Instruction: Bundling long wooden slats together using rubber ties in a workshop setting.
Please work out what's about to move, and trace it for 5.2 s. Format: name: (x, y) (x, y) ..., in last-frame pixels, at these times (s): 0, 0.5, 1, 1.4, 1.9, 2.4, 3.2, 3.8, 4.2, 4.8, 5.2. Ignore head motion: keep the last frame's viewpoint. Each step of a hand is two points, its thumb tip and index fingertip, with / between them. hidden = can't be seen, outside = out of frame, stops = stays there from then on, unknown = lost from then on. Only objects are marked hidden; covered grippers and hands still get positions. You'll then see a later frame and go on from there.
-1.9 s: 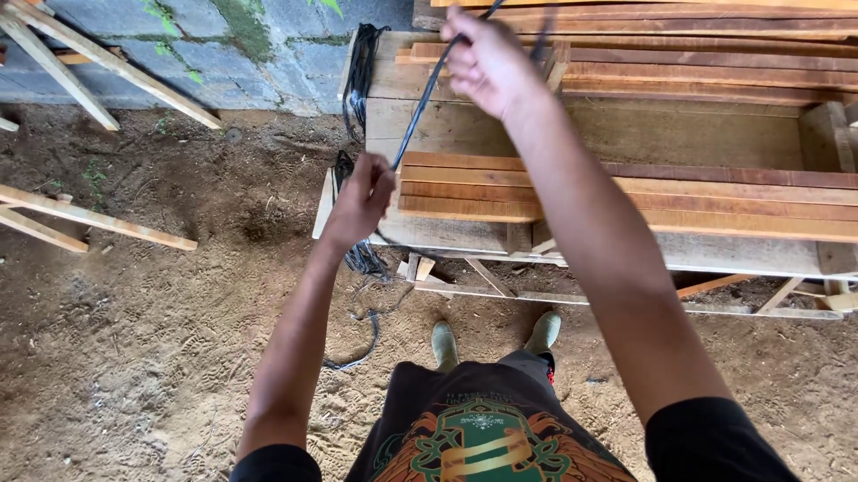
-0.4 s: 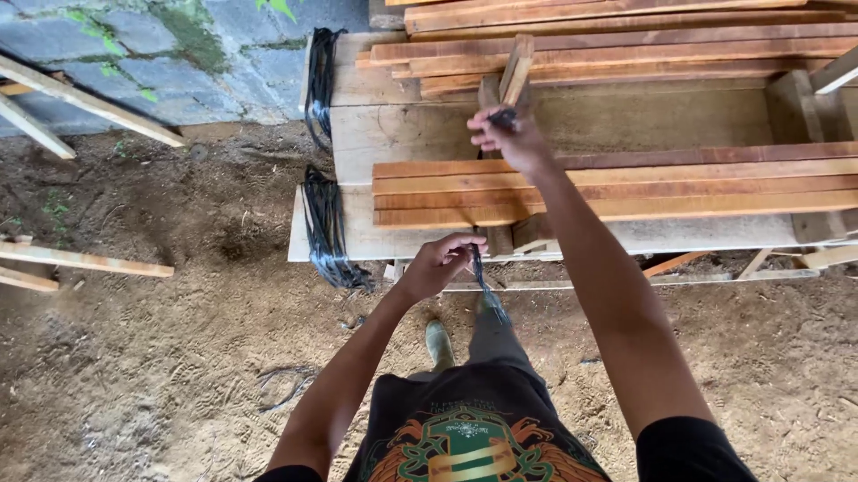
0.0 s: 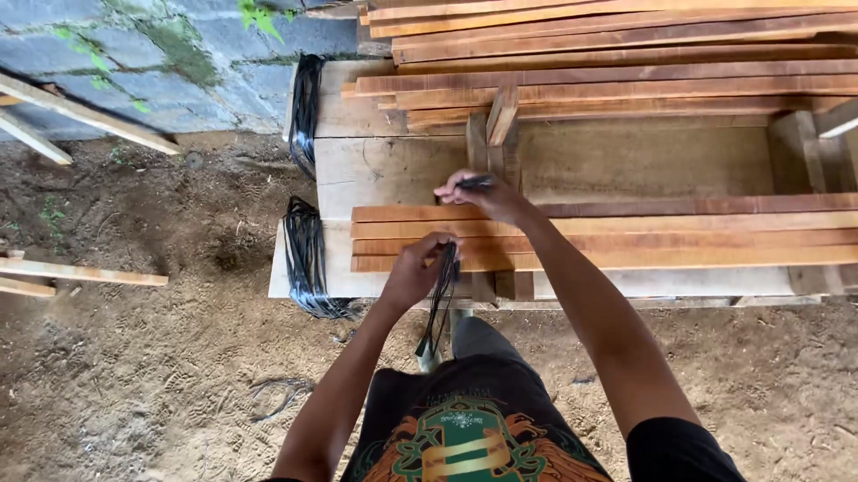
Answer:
black rubber tie: (449, 248) (464, 220) (461, 214) (458, 216) (457, 218) (453, 229) (458, 220) (464, 223) (465, 223) (464, 227) (454, 223)
left hand: (448, 255)/(457, 244) (459, 223)/(466, 219) (468, 186)/(472, 188) (467, 188)/(459, 191) (473, 197)/(468, 197) (455, 201)/(456, 214) (460, 201)/(465, 205) (462, 220)/(465, 216) (462, 234)/(464, 241) (458, 236)/(458, 246) (450, 197)/(457, 203)
right hand: (455, 189)/(449, 189) (469, 152)/(461, 153) (472, 174)/(475, 166) (473, 184)/(472, 176) (466, 195)/(466, 191) (477, 210)/(472, 207) (474, 205)/(468, 197) (460, 175)/(461, 178) (454, 171)/(453, 177) (449, 196)/(446, 193) (449, 168)/(443, 173)

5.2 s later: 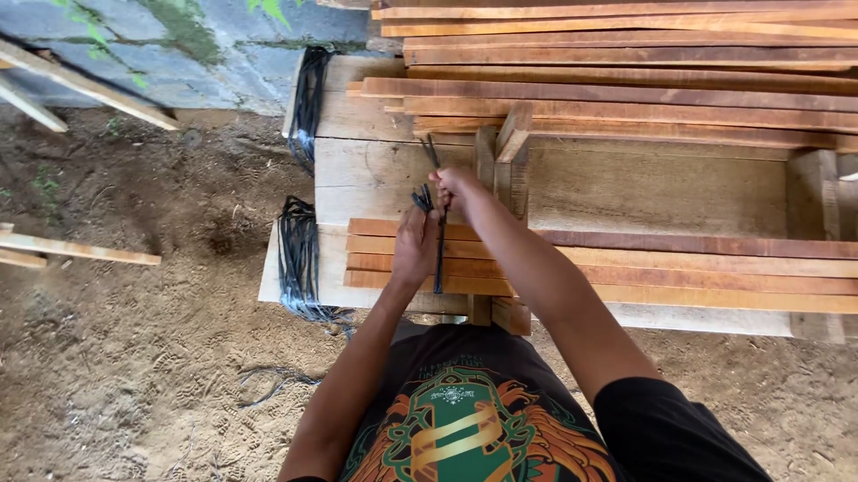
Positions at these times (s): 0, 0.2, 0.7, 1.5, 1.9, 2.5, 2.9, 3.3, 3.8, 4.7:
bundle of long wooden slats: (657, 270) (657, 270) (641, 253) (644, 255) (651, 262) (644, 260) (638, 255) (641, 257) (643, 259) (648, 261)
black rubber tie: (441, 234) (437, 232) (436, 233) (444, 239) (445, 236) (429, 235) (427, 221) (430, 223) stops
left hand: (435, 211)/(443, 217) (434, 214)/(446, 232) (417, 235)/(427, 252) (433, 232)/(442, 249) (440, 248)/(444, 221) (409, 215)/(409, 243) (423, 215)/(424, 239) (429, 223)/(445, 234) (433, 218)/(445, 240) (424, 198)/(425, 223)
right hand: (442, 172)/(435, 178) (429, 175)/(433, 186) (419, 176)/(424, 188) (434, 191)/(438, 201) (430, 181)/(435, 195) (427, 172)/(435, 184) (423, 186)/(425, 191) (427, 177)/(433, 191) (429, 175)/(431, 191) (445, 155)/(455, 172)

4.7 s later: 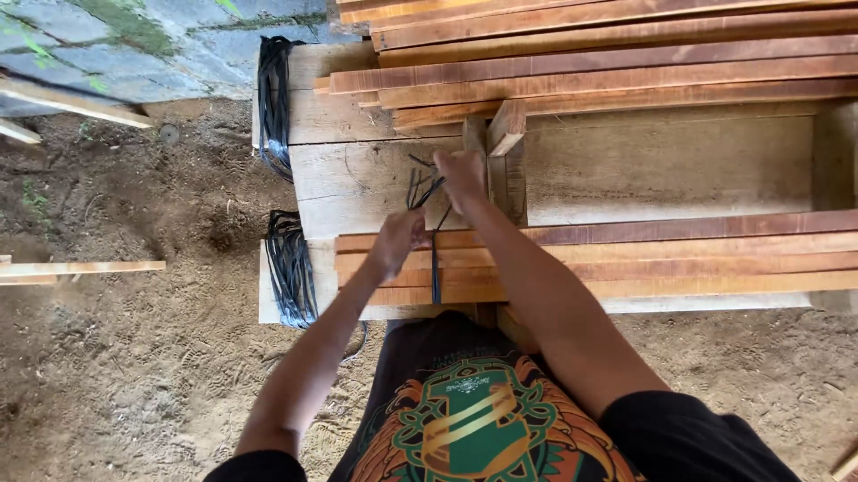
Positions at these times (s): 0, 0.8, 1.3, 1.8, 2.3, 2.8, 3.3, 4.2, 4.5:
left hand: (423, 211)/(426, 238) (419, 195)/(409, 204) (420, 200)/(425, 217) (428, 236)/(426, 239) (427, 227)/(427, 228) (438, 224)/(434, 225) stops
right hand: (440, 160)/(453, 177) (439, 243)/(437, 240) (439, 246)/(444, 244) (441, 245)/(457, 254) (447, 243)/(466, 253) (465, 210)/(453, 212) (397, 187)/(402, 204) (445, 231)/(443, 224) (445, 231)/(444, 231)

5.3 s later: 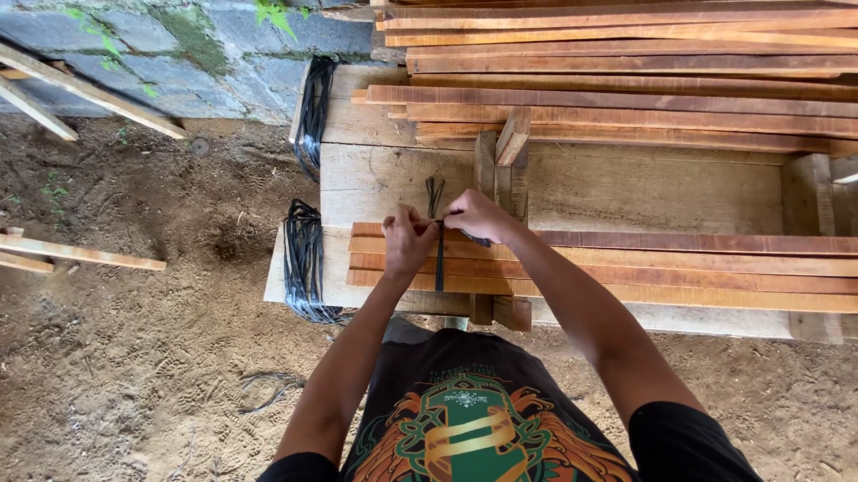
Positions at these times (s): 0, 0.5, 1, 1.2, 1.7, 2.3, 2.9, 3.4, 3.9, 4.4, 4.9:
bundle of long wooden slats: (657, 269) (657, 269) (657, 269) (657, 269) (657, 269) (657, 269) (657, 269) (657, 269) (652, 270) (640, 266) (631, 260)
left hand: (437, 227)/(419, 219) (435, 227)/(438, 221) (441, 228)/(436, 227) (436, 226)/(433, 229) (436, 243)/(435, 244) (440, 245)/(435, 242) (447, 233)/(439, 240) (442, 240)/(438, 243) (369, 226)/(351, 224) (376, 237)/(368, 234) (307, 253)/(305, 257)
right hand: (446, 226)/(455, 235) (447, 222)/(450, 220) (445, 221)/(446, 221) (447, 222)/(444, 222) (455, 198)/(464, 201) (447, 199)/(441, 184) (440, 151)/(448, 168) (436, 171)/(444, 181) (423, 158)/(433, 148) (387, 241)/(397, 217) (395, 236)/(406, 212)

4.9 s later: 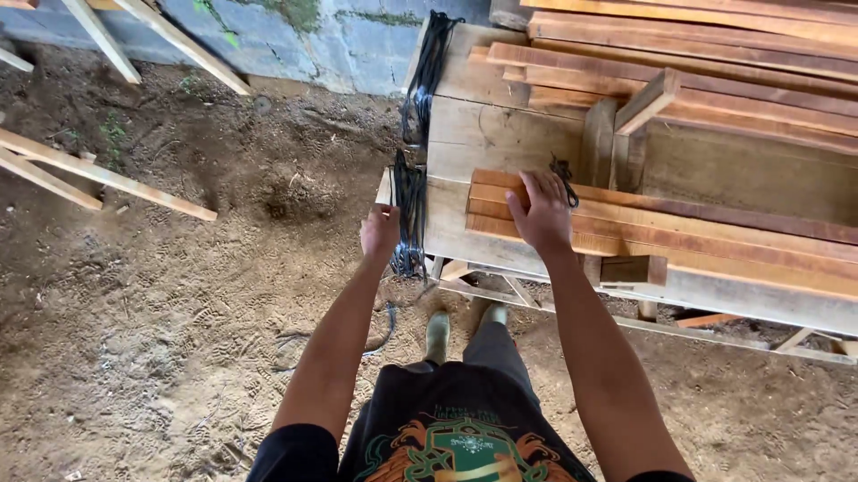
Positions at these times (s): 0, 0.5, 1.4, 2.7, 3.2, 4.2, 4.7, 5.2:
bundle of long wooden slats: (744, 244) (744, 252) (744, 250) (744, 250) (771, 252) (848, 255) outside outside
black rubber tie: hidden hidden (550, 186) outside outside outside outside outside
left hand: (398, 208)/(392, 213) (403, 195)/(396, 201) (523, 132)/(523, 130) (754, 206)/(745, 206) outside outside (811, 320)/(814, 310) (810, 286)/(809, 278)
right hand: (507, 193)/(522, 170) (505, 197)/(519, 174) (567, 209)/(561, 223) outside outside outside/(853, 228) outside outside/(851, 214)

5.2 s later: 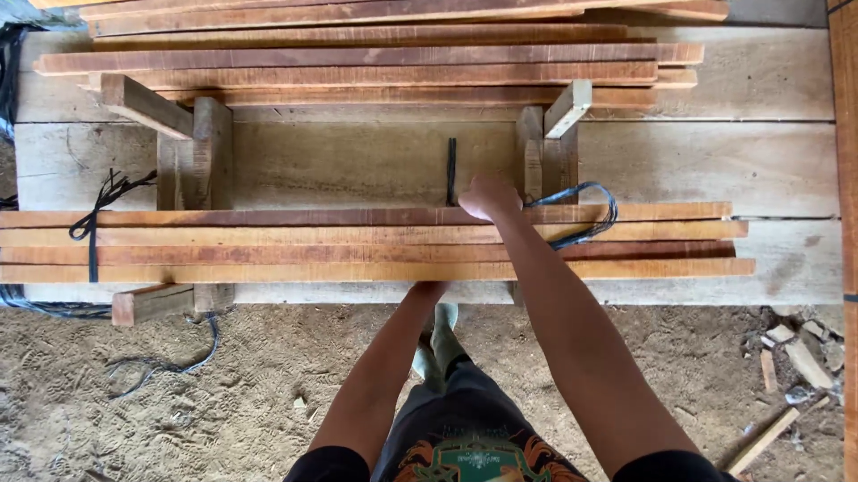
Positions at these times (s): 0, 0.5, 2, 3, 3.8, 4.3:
black rubber tie: (556, 197) (558, 193) (451, 231) (473, 222) (455, 227) (464, 220)
left hand: (471, 267)/(469, 259) (468, 292)/(462, 279) (459, 182)/(456, 211) (459, 231)/(459, 227) (448, 198)/(467, 207) (442, 208)/(454, 210)
right hand: (471, 202)/(477, 194) (474, 199)/(478, 191) (449, 210)/(446, 212) (482, 174)/(478, 180) (485, 218)/(464, 212) (475, 190)/(474, 191)

